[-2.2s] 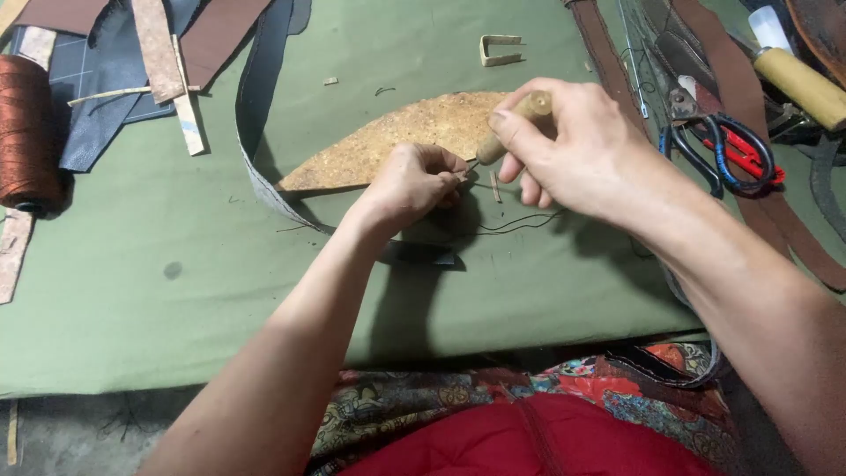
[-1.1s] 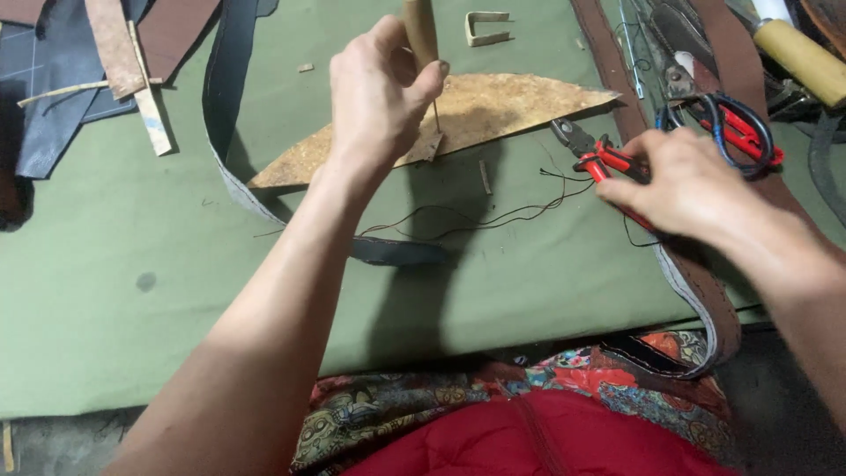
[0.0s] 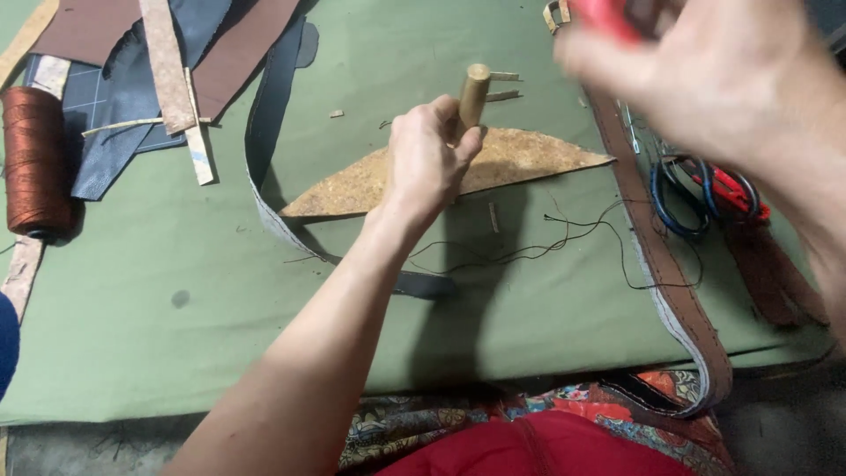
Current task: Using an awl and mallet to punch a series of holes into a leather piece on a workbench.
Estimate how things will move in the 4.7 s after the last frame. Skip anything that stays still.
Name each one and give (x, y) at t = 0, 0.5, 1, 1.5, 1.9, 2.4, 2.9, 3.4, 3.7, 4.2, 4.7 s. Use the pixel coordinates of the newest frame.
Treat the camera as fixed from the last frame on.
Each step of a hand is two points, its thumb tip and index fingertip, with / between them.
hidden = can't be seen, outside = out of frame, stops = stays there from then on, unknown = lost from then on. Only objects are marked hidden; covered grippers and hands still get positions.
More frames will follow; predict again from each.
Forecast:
wooden-handled awl: (468, 112) (473, 118) (470, 121) (444, 114) (464, 126) (492, 168) (496, 171) (496, 176) (521, 125) (522, 187) (515, 204)
red-and-black pliers: (601, 16) (560, 68) (522, 117) (587, 222) stops
small tan leather strip: (447, 192) (447, 192) (447, 192) (447, 192) hidden hidden hidden hidden (457, 166) (447, 169) (445, 171)
left hand: (472, 133)/(458, 142) (475, 137)/(456, 148) (475, 141)/(455, 152) (460, 132)/(455, 137) (474, 145)/(462, 151) (483, 194)/(467, 142) (462, 205)/(456, 178) (467, 208)/(454, 172) (462, 209)/(456, 159) (455, 164)/(453, 148) (449, 175)/(453, 157)
right hand: (567, 86)/(579, 61) outside (576, 82)/(561, 74) (575, 243)/(595, 206) (555, 158)/(557, 155) (491, 166)/(496, 167) (486, 164)/(489, 164) (489, 180)/(488, 166) (522, 105)/(513, 133) (538, 177)/(530, 192) (525, 207)/(519, 207)

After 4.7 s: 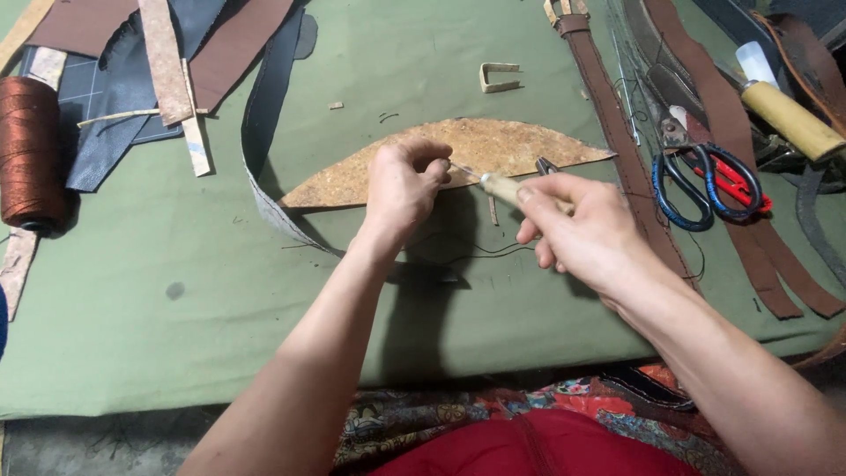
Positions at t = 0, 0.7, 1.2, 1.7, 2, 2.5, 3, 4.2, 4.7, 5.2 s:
wooden-handled awl: (513, 192) (492, 215) (503, 209) (504, 209) (497, 208) (487, 220) (509, 192) (497, 196) stops
small tan leather strip: (443, 161) (447, 167) (446, 167) (444, 167) (445, 169) (452, 172) (432, 151) (439, 133) (432, 143) (433, 143)
left hand: (447, 165)/(452, 148) (452, 172)/(464, 156) (448, 170)/(456, 156) (448, 171)/(457, 158) (445, 171)/(454, 157) (450, 175)/(463, 162) (433, 146)/(436, 135) (436, 137)/(441, 131) (424, 147)/(434, 146) (438, 150)/(438, 142)
right hand: (524, 194)/(518, 195) (503, 214)/(487, 230) (504, 219)/(502, 213) (505, 219)/(505, 209) (509, 203)/(475, 217) (494, 211)/(469, 234) (511, 192)/(491, 207) (497, 195)/(480, 213) (491, 197)/(480, 220) (495, 195)/(482, 220)

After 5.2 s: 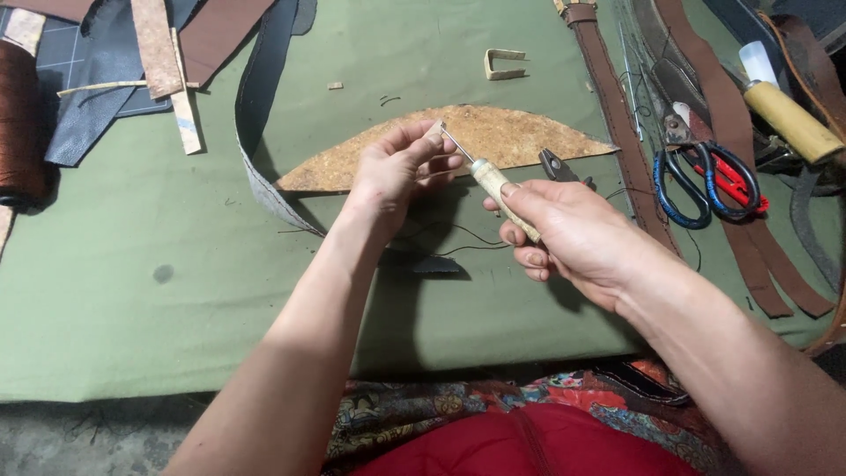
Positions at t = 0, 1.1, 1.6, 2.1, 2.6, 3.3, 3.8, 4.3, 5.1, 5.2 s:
wooden-handled awl: (498, 190) (500, 198) (500, 199) (505, 202) (502, 205) (502, 219) (510, 212) (510, 212) (501, 219) (502, 220)
small tan leather strip: (436, 130) (435, 143) (436, 145) (440, 146) (447, 157) (453, 170) stops
left hand: (441, 137)/(441, 129) (429, 149)/(432, 142) (431, 151)/(434, 143) (439, 153)/(442, 143) (454, 156)/(452, 152) (453, 173)/(462, 163) stops
right hand: (501, 185)/(486, 210) (502, 192)/(486, 217) (502, 194)/(486, 217) (507, 198)/(497, 216) (513, 196)/(484, 223) (491, 222)/(510, 235) (515, 203)/(491, 221) (512, 202)/(488, 222) (503, 208)/(483, 233) (497, 217)/(494, 229)

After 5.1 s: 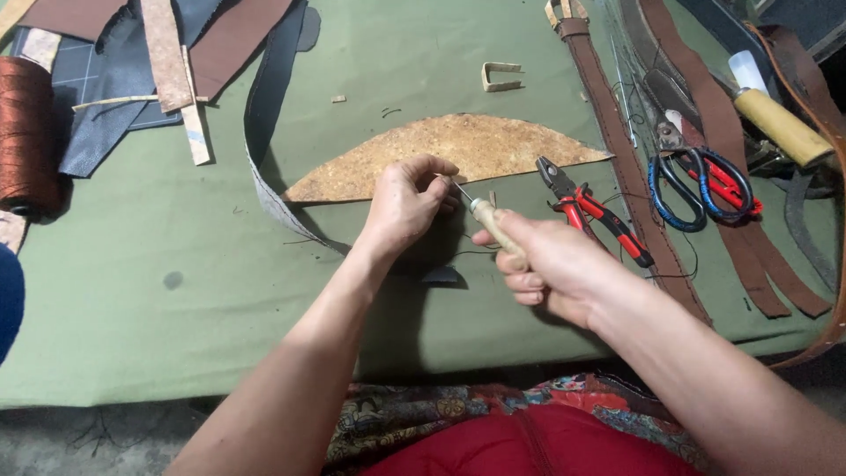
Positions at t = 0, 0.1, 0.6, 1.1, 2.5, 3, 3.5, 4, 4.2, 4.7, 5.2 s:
left hand: (446, 181)/(457, 170) (447, 182)/(458, 170) (448, 186)/(460, 174) (448, 187)/(460, 175) (449, 189)/(460, 176) (449, 187)/(459, 171) (455, 180)/(454, 177) (456, 184)/(456, 180) (457, 185)/(456, 182) (458, 189)/(458, 186) (456, 192)/(458, 189)
right hand: (497, 216)/(478, 240) (492, 224)/(489, 236) (497, 212)/(479, 232) (491, 232)/(495, 234) (501, 216)/(475, 226) (484, 234)/(486, 239) (497, 231)/(502, 221) (493, 218)/(481, 240) (500, 207)/(505, 225) (498, 227)/(491, 234) (493, 232)/(500, 231)

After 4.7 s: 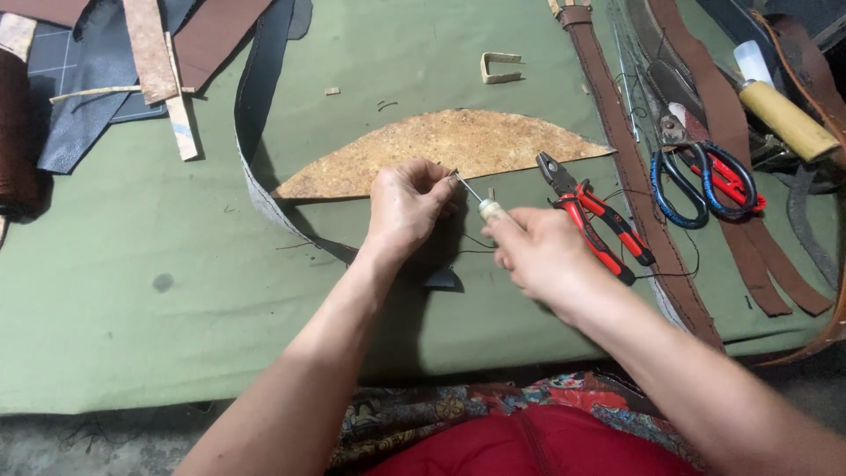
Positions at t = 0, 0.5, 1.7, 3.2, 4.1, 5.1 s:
small tan leather strip: (452, 175) (449, 175) (454, 180) (456, 186) (453, 191) (450, 192)
right hand: (496, 222)/(489, 229) (491, 228)/(497, 226) (487, 223)/(477, 253) (489, 239)/(496, 251) (482, 233)/(485, 251) (489, 217)/(474, 231)

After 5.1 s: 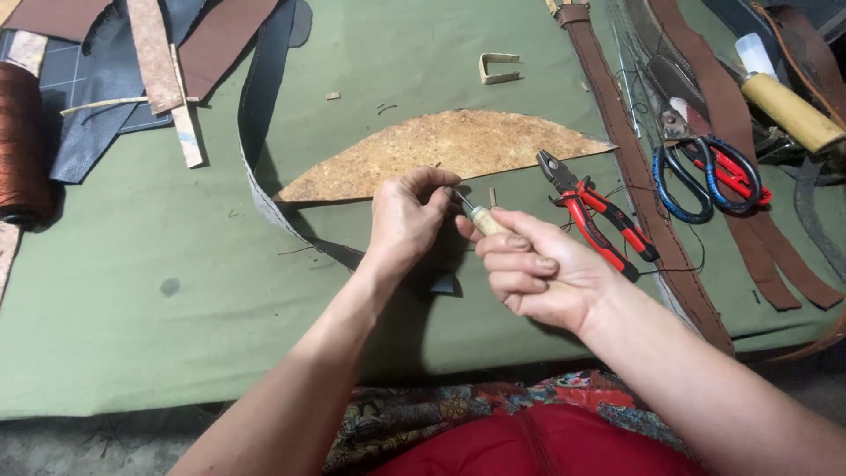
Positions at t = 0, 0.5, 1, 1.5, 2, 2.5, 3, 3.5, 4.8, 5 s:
wooden-handled awl: (493, 230) (493, 231) (491, 232) (489, 231) (490, 237) (490, 242) (489, 245) (491, 251) (494, 245) (499, 236)
right hand: (489, 214)/(474, 227) (483, 218)/(460, 232) (481, 216)/(476, 235) (482, 217)/(474, 237) (479, 223)/(462, 239) (478, 240)/(481, 255) (482, 219)/(459, 240) (487, 223)/(460, 246) (479, 224)/(474, 232) (491, 243)/(502, 217)

